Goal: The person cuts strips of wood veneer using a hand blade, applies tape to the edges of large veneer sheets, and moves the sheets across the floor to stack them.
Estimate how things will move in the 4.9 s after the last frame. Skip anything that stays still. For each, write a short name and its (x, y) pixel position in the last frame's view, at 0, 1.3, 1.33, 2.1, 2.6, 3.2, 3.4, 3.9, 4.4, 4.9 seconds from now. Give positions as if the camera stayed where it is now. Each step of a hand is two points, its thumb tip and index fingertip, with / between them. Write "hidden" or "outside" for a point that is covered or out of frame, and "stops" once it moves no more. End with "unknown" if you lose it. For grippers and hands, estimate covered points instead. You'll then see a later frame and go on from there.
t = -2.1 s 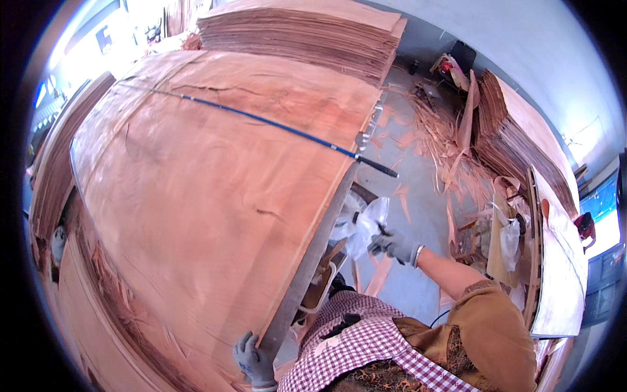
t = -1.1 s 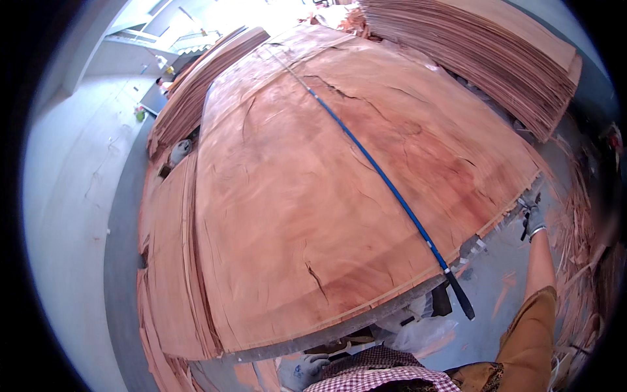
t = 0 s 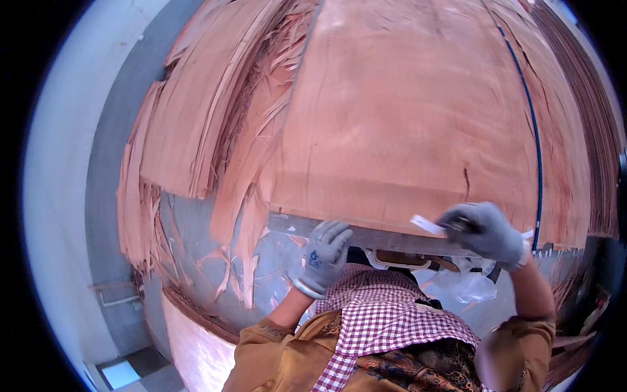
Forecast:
black hand blade: (462, 225) (306, 157) (309, 157) (322, 164) (482, 254) (435, 177) (435, 178) (379, 218) (195, 198) (241, 147)
long white tape strip: (427, 225) (382, 166) (383, 167) (391, 164) (424, 260) (454, 247) (452, 249) (352, 220) (187, 201) (175, 158)
left hand: (345, 246)/(350, 233) (300, 187)/(291, 166) (300, 187)/(291, 165) (316, 191)/(315, 167) (323, 191)/(322, 166) (417, 197)/(425, 177) (415, 198)/(424, 177) (381, 192)/(388, 176) (188, 206)/(191, 206) (163, 157)/(163, 160)
right hand: (455, 235)/(447, 222) (311, 167)/(314, 163) (314, 167)/(317, 163) (323, 173)/(327, 171) (445, 263)/(438, 253) (429, 187)/(432, 186) (422, 191)/(422, 189) (352, 225)/(351, 217) (186, 209)/(191, 199) (234, 134)/(236, 126)

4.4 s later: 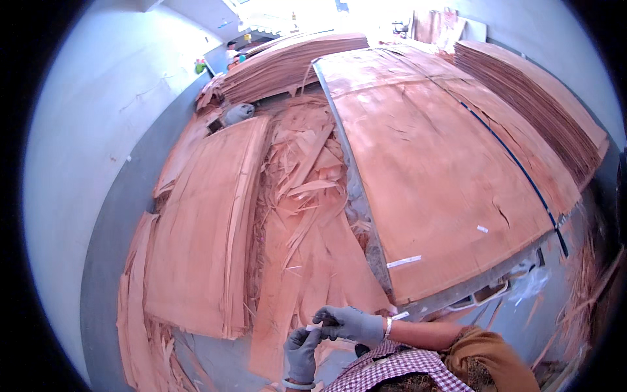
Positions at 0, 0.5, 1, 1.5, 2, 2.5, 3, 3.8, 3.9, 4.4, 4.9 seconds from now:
black hand blade: (328, 319) (345, 265) (333, 215) (373, 201) (353, 183) (354, 224) (369, 191) (396, 210) (395, 210) (395, 215) (369, 207)
long white tape strip: (315, 326) (269, 288) (315, 209) (343, 181) (344, 167) (367, 181) (364, 179) (392, 200) (391, 202) (390, 206) (369, 200)
left hand: (316, 331)/(319, 331) (249, 288)/(251, 291) (311, 207)/(311, 208) (339, 174)/(342, 176) (342, 158)/(344, 160) (372, 167)/(372, 169) (360, 178)/(364, 177) (364, 203)/(381, 195) (365, 203)/(382, 195) (374, 204)/(389, 197) (377, 204)/(391, 202)
right hand: (322, 333)/(319, 323) (334, 254)/(329, 248) (324, 220)/(319, 220) (362, 201)/(360, 199) (342, 180)/(342, 183) (349, 217)/(355, 219) (361, 189)/(365, 187) (387, 204)/(387, 207) (388, 204)/(388, 208) (388, 211)/(388, 217) (369, 203)/(370, 210)

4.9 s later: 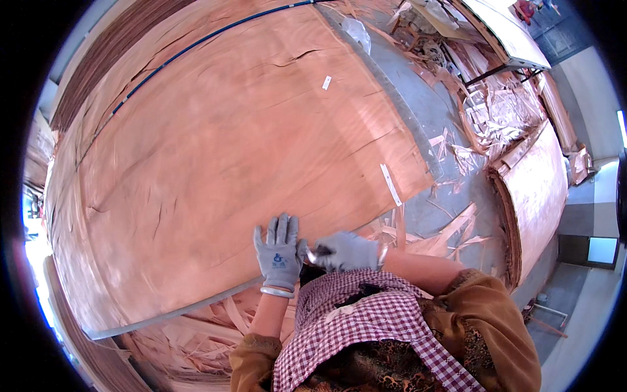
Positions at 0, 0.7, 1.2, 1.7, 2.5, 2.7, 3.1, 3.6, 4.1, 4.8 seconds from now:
black hand blade: (321, 252) (371, 148) (362, 201) (400, 216) (334, 271) (303, 268) (268, 266) (268, 250) (264, 261) (417, 136)
long white tape strip: (310, 255) (385, 192) (340, 215) (320, 245) (293, 282) (265, 287) (241, 272) (242, 258) (245, 262) (389, 128)
left hand: (301, 241)/(293, 220) (360, 172)/(360, 150) (357, 178)/(362, 160) (304, 244)/(299, 222) (267, 279)/(267, 280) (270, 294)/(273, 292) (225, 272)/(226, 271) (215, 256)/(211, 254) (241, 277)/(232, 258) (309, 219)/(307, 202)
right hand: (320, 254)/(321, 250) (367, 159)/(371, 157) (354, 215)/(355, 214) (397, 227)/(399, 225) (333, 278)/(325, 272) (303, 281)/(299, 275) (257, 276)/(259, 272) (262, 258)/(272, 261) (259, 271)/(265, 269) (408, 148)/(402, 142)

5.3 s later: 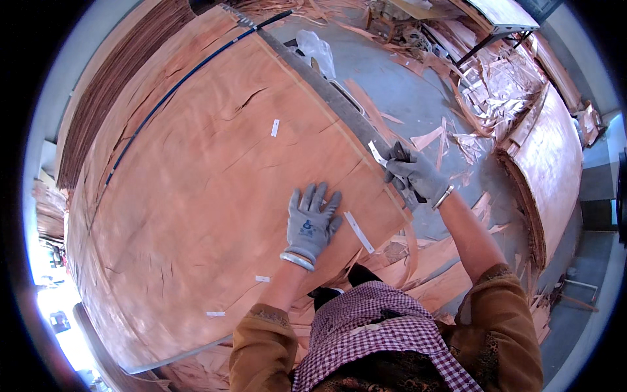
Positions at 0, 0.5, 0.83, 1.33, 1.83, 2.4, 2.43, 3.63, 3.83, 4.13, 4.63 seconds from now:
black hand blade: (403, 160) (382, 166) (395, 171) (376, 178) (283, 236) (158, 272) (154, 271) (110, 258) (110, 258) (112, 262) (132, 258)
long white tape strip: (377, 155) (363, 165) (378, 174) (326, 206) (267, 242) (158, 279) (155, 279) (115, 264) (116, 265) (118, 266) hidden
left hand: (338, 219)/(337, 194) (355, 188)/(355, 166) (369, 182)/(373, 166) (367, 175)/(368, 157) (207, 321)/(189, 315) (154, 304)/(143, 298) (149, 300)/(138, 295) (119, 270)/(114, 267) (121, 270)/(116, 266) (119, 268)/(114, 265) (142, 275)/(134, 268)
right hand: (389, 165)/(385, 165) (375, 175)/(373, 171) (386, 177)/(383, 171) (361, 185)/(359, 177) (279, 247)/(280, 239) (158, 282)/(165, 276) (155, 281)/(161, 275) (116, 261)/(116, 262) (115, 262)/(117, 261) (116, 266)/(118, 263) (136, 261)/(137, 256)

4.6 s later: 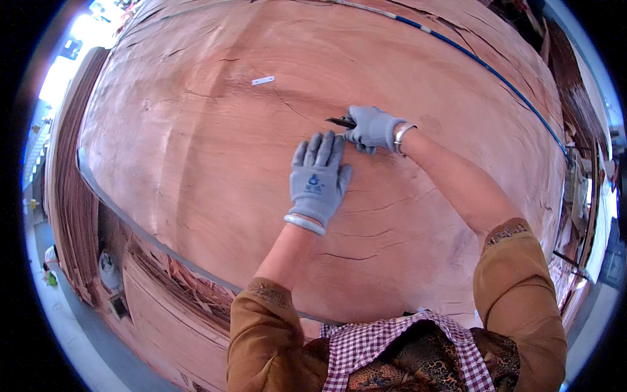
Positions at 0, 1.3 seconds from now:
black hand blade: (342, 122) (475, 364)
left hand: (345, 167)/(340, 141) (457, 299)/(471, 284)
right hand: (349, 137)/(354, 133) (472, 368)/(467, 361)

